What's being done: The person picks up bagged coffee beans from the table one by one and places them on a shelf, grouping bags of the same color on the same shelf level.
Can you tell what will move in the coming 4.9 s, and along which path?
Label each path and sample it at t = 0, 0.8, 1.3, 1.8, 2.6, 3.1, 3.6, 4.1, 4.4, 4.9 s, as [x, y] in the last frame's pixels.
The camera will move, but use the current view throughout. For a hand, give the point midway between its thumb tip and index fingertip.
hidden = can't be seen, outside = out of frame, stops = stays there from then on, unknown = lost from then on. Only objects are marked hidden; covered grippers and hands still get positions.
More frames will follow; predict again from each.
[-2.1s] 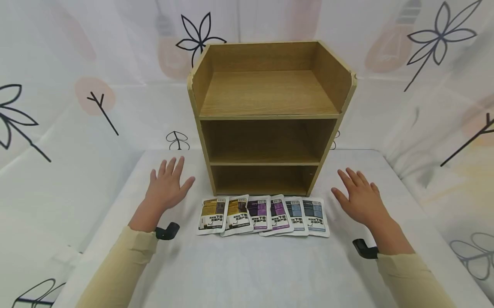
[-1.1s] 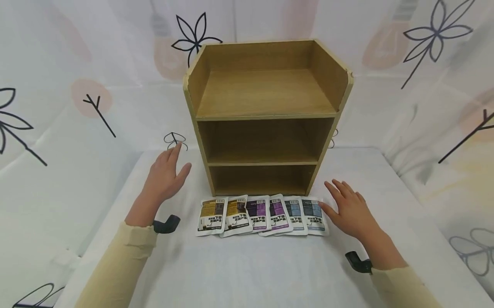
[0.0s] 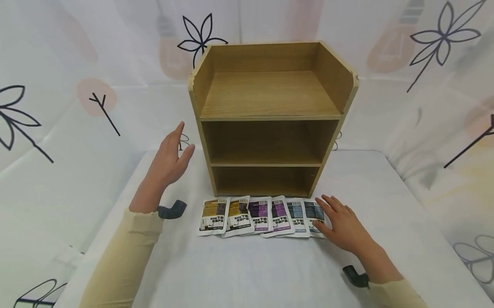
left hand: [194, 134] [198, 117] [198, 107] [200, 98] [203, 87] stops
right hand: [323, 213] [319, 222] [317, 226] [316, 228] [317, 231] [319, 234] [323, 234] [328, 234] [328, 231] [334, 227]

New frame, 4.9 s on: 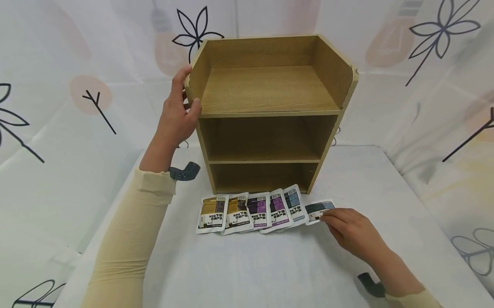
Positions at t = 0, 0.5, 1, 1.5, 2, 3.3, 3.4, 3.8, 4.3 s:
blue coffee bag: [320, 210] [322, 217] [324, 223] [316, 214] [314, 199] [311, 167] [311, 164] [313, 152] [313, 136]
right hand: [333, 223] [339, 221] [341, 219] [337, 209] [335, 194] [335, 157] [336, 154] [341, 140] [345, 122]

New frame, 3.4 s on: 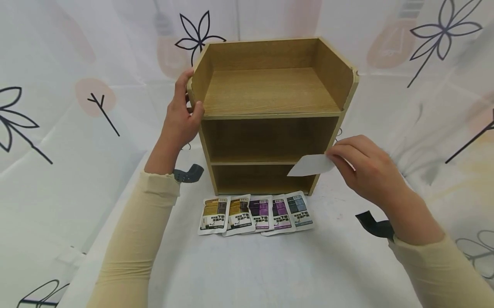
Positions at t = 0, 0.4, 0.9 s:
blue coffee bag: [312, 165] [314, 153] [314, 137]
right hand: [337, 155] [341, 141] [345, 123]

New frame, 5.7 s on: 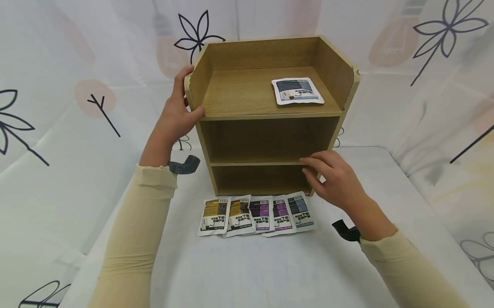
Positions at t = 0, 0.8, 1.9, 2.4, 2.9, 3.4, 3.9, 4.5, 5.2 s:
blue coffee bag: [299, 211] [299, 211] [299, 211] [299, 213] [300, 213] [302, 213] [305, 214] [307, 215] [300, 198]
right hand: [311, 169] [309, 191] [303, 218] [302, 226] [308, 230] [319, 228] [325, 222] [327, 212] [321, 195]

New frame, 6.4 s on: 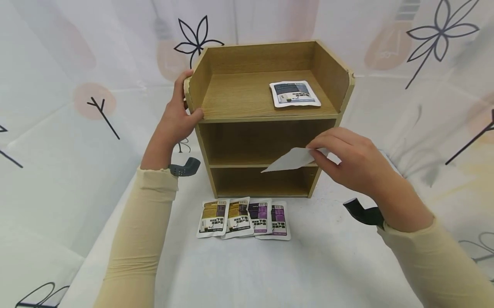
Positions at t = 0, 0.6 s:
blue coffee bag: [293, 159] [288, 135]
right hand: [318, 154] [318, 123]

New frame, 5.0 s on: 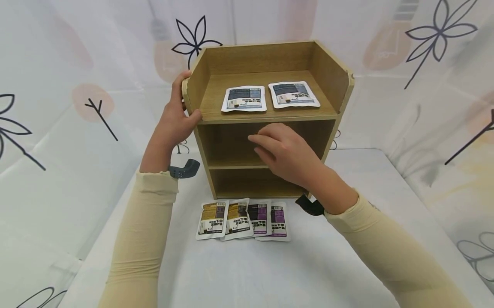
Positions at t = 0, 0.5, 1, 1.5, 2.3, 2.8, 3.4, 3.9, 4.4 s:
purple coffee bag: [259, 217] [259, 217] [259, 217] [259, 217] [259, 217] [257, 218] [258, 220] [257, 223] [260, 228]
right hand: [259, 145] [262, 172] [263, 190] [258, 206] [260, 221] [260, 228] [263, 236] [269, 239] [274, 232]

